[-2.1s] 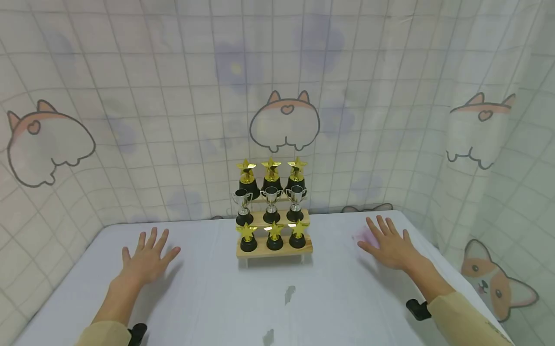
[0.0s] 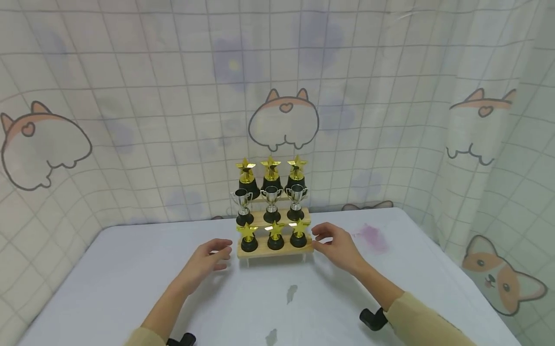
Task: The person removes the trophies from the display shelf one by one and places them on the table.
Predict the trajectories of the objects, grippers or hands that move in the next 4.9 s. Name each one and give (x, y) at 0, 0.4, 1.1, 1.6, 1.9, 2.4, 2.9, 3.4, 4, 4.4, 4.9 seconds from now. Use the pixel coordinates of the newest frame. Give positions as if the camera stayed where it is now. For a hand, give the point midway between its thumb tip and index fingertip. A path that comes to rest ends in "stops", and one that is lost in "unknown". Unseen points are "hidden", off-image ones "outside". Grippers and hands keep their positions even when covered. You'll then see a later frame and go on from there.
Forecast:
small gold star trophy: (298, 235) (298, 235) (298, 234) (297, 235) (297, 235) (299, 236) (301, 237) (297, 245) (283, 258) (273, 265) (261, 275)
right hand: (310, 235) (305, 234) (300, 234) (295, 236) (295, 236) (299, 234) (299, 239) (294, 245) (281, 258) (271, 265) (260, 272)

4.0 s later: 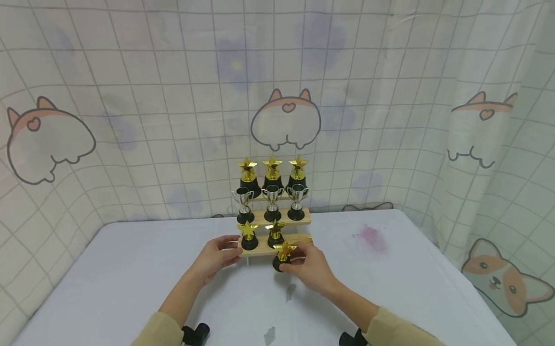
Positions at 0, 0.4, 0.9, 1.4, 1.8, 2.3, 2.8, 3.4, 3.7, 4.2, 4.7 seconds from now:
small gold star trophy: (283, 257) (272, 264) (260, 273) (252, 275) stops
right hand: (281, 257) (271, 264) (260, 271) (253, 274) (251, 273) (251, 271) (264, 270) (284, 240) (282, 234) (278, 234) (276, 236)

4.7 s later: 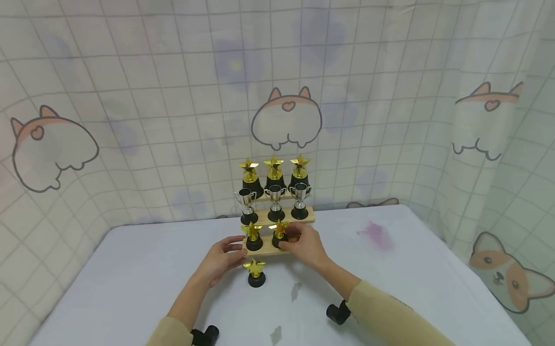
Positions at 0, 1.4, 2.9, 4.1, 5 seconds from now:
small gold star trophy: (279, 235) (283, 237) (282, 270) stops
right hand: (280, 235) (284, 238) (283, 272) stops

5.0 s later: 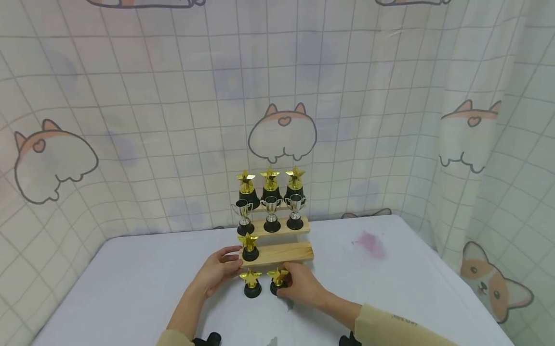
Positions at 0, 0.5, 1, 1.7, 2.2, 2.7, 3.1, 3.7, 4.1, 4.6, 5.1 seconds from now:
small gold star trophy: (249, 247) (249, 247) (249, 247) (249, 247) (249, 247) (249, 248) (249, 248) (251, 250) (258, 250) (267, 251) (278, 249)
right hand: (277, 280) (284, 276) (289, 253) (267, 247) (256, 246) (253, 248) (250, 249) (252, 250) (257, 248) (265, 248) (277, 246)

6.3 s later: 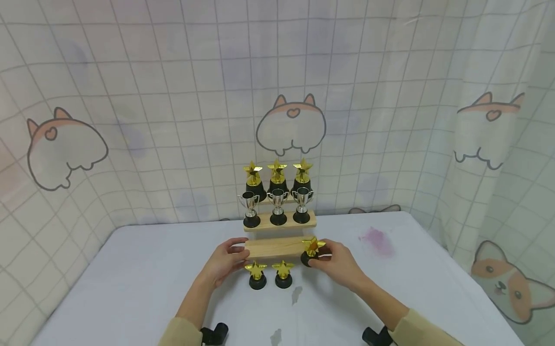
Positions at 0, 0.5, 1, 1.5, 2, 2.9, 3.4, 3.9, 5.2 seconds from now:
small gold star trophy: (310, 251) (310, 263) (309, 268) stops
right hand: (308, 253) (308, 262) (306, 265) (304, 267) (304, 269) (321, 230) (311, 214) (304, 207) (299, 210)

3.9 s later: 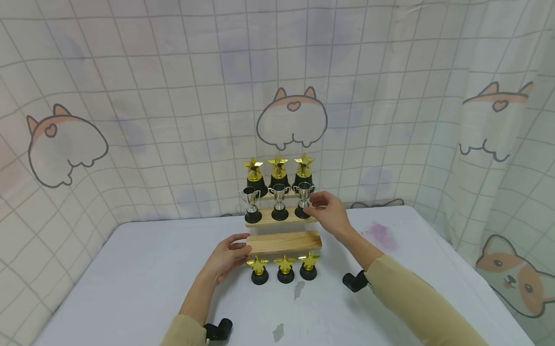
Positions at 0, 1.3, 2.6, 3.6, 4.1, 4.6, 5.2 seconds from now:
silver cup trophy: (304, 200) (303, 202) (308, 206) (307, 223) (303, 232) (296, 243) (287, 255)
right hand: (305, 203) (300, 205) (306, 212) (304, 227) (301, 236) (293, 248) (285, 259)

